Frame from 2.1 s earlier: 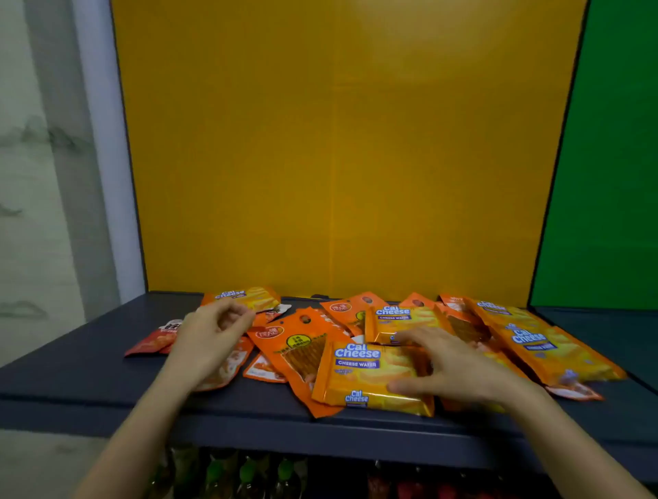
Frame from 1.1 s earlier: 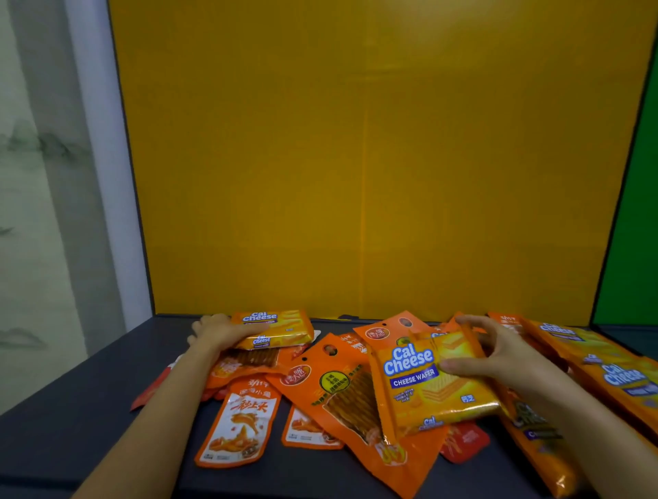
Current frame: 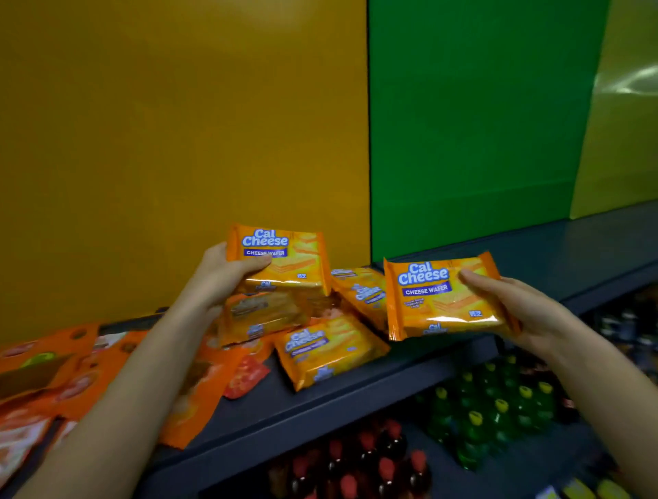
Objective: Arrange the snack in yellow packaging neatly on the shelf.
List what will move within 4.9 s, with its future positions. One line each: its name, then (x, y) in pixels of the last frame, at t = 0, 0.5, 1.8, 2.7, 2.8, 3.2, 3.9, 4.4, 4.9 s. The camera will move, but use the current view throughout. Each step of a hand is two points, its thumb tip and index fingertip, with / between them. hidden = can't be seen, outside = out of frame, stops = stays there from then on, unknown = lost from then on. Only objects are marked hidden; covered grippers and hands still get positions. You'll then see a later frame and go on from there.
yellow Cal Cheese wafer pack: (444, 296) (599, 296) (449, 280) (457, 276) stops
yellow Cal Cheese wafer pack: (279, 259) (449, 275) (425, 257) stops
yellow Cal Cheese wafer pack: (368, 298) (368, 298) (368, 298) (368, 298) (368, 298) (373, 305) (429, 245) (455, 230) (494, 225)
yellow Cal Cheese wafer pack: (355, 276) (355, 276) (355, 276) (355, 276) (355, 276) (355, 276) (356, 280) (370, 251) (478, 259)
left hand: (271, 260)/(266, 250) (444, 270)/(429, 266) (421, 253)/(398, 264) (361, 258)/(351, 266) (350, 265)/(338, 273) (333, 267)/(318, 274) (358, 276)/(321, 273) (370, 251)/(363, 249) (485, 254)/(471, 247)
right hand: (455, 275)/(449, 284) (606, 272)/(592, 283) (460, 258)/(462, 265) (441, 257)/(433, 258) (426, 269)/(420, 274) (396, 296)/(384, 280) (444, 240)/(443, 242) (474, 226)/(473, 227) (526, 217)/(520, 215)

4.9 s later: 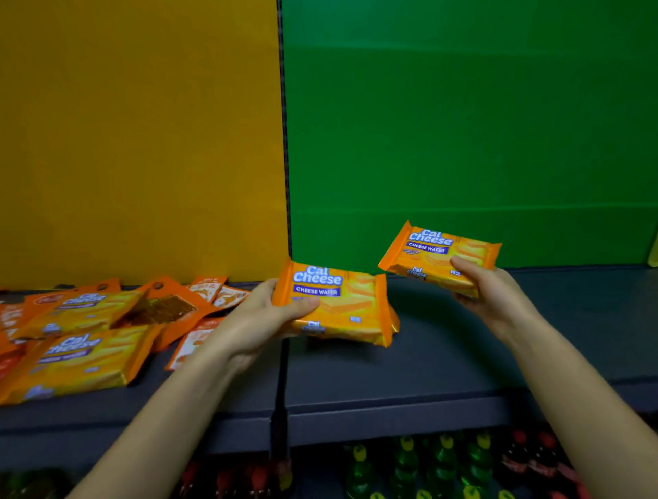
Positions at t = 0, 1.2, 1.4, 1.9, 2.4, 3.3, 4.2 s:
yellow Cal Cheese wafer pack: (440, 258) (426, 280) stops
yellow Cal Cheese wafer pack: (334, 303) (353, 353) stops
yellow Cal Cheese wafer pack: (77, 360) (77, 360) (77, 360) (77, 360) (77, 360) (61, 356) (40, 361)
left hand: (319, 300)/(314, 286) (323, 300)/(304, 295) (312, 298)/(297, 293) (239, 319)/(220, 323) outside outside (76, 322)/(74, 308)
right hand: (450, 255)/(450, 251) (441, 273)/(448, 280) (442, 272)/(454, 275) (383, 279)/(374, 270) (143, 380)/(143, 368) (45, 354)/(143, 313) (55, 365)/(84, 343)

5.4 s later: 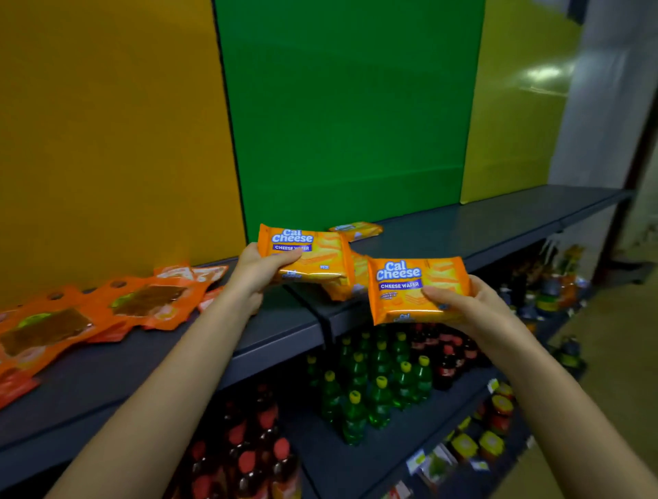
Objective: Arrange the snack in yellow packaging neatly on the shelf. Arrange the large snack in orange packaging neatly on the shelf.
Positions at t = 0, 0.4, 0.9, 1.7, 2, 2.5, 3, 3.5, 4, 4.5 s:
yellow Cal Cheese wafer pack: (303, 255) (404, 250) (408, 235) (380, 238) (378, 239) stops
yellow Cal Cheese wafer pack: (419, 289) (508, 274) (483, 241) (417, 253) (402, 256) stops
left hand: (303, 250)/(288, 244) (409, 243)/(386, 241) (415, 229)/(391, 230) (378, 238)/(371, 237) (374, 236)/(356, 239) (378, 222)/(368, 222) (328, 293)/(315, 298) (143, 471)/(111, 478) outside outside
right hand: (424, 288)/(433, 274) (518, 270)/(517, 261) (493, 236)/(492, 229) (433, 240)/(428, 234) (424, 240)/(419, 236) (424, 230)/(422, 228) (375, 244)/(361, 240) (252, 324)/(235, 319) (162, 313)/(158, 304) (124, 311)/(157, 278)

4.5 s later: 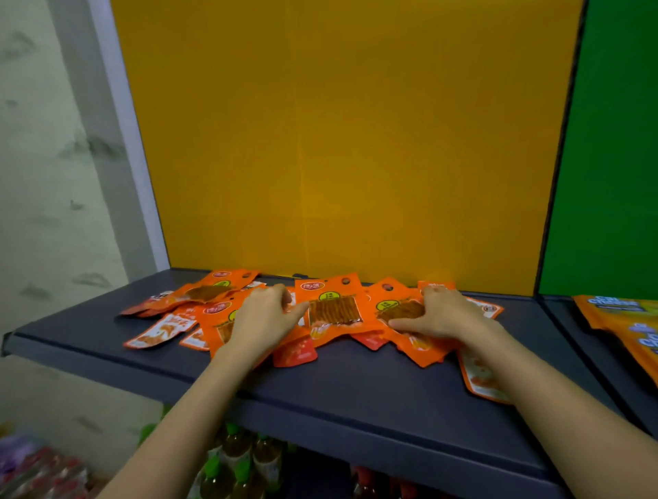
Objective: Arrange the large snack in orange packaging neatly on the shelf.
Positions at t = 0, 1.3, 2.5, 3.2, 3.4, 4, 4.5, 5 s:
large orange spicy strip packet: (333, 309) (347, 242) hidden outside outside outside outside outside
large orange spicy strip packet: (409, 317) (504, 286) hidden hidden hidden outside outside outside
left hand: (307, 297)/(286, 302) (340, 232)/(335, 225) unknown
right hand: (386, 321)/(422, 297) (498, 278)/(528, 269) unknown

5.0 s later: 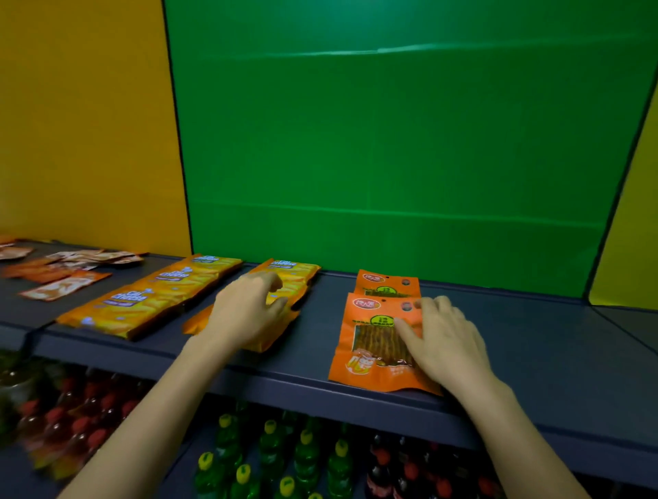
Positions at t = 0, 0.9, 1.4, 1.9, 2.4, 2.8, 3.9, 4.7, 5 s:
large orange spicy strip packet: outside outside outside outside outside outside outside (85, 303) (165, 366)
left hand: (288, 287)/(282, 275) outside outside outside outside outside outside (39, 296)/(72, 279) (125, 351)/(157, 326)
right hand: (394, 310)/(414, 296) outside outside outside outside outside outside outside/(6, 462) outside

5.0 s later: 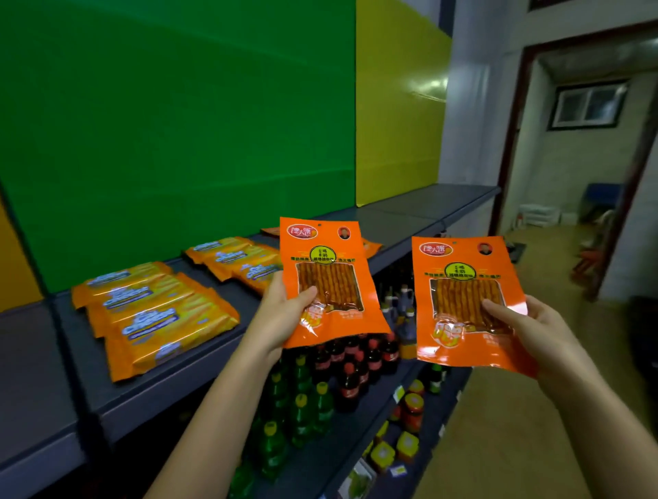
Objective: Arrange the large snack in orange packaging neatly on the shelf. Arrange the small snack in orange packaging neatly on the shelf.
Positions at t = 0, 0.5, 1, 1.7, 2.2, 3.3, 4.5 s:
large orange spicy strip packet: (468, 301) (470, 234) (434, 220) (408, 209) (396, 213) (402, 203) hidden
large orange spicy strip packet: (328, 283) (385, 225) (386, 212) (360, 209) (357, 213) (395, 190) hidden
left hand: (315, 283)/(307, 265) (378, 224)/(374, 214) (379, 213)/(374, 206) (359, 211)/(347, 213) (348, 205)/(335, 214) (348, 370)/(345, 382) unknown
right hand: (480, 301)/(481, 295) (479, 229)/(480, 227) (441, 216)/(441, 213) (413, 205)/(409, 204) (398, 212)/(394, 207) (369, 246)/(352, 244) outside

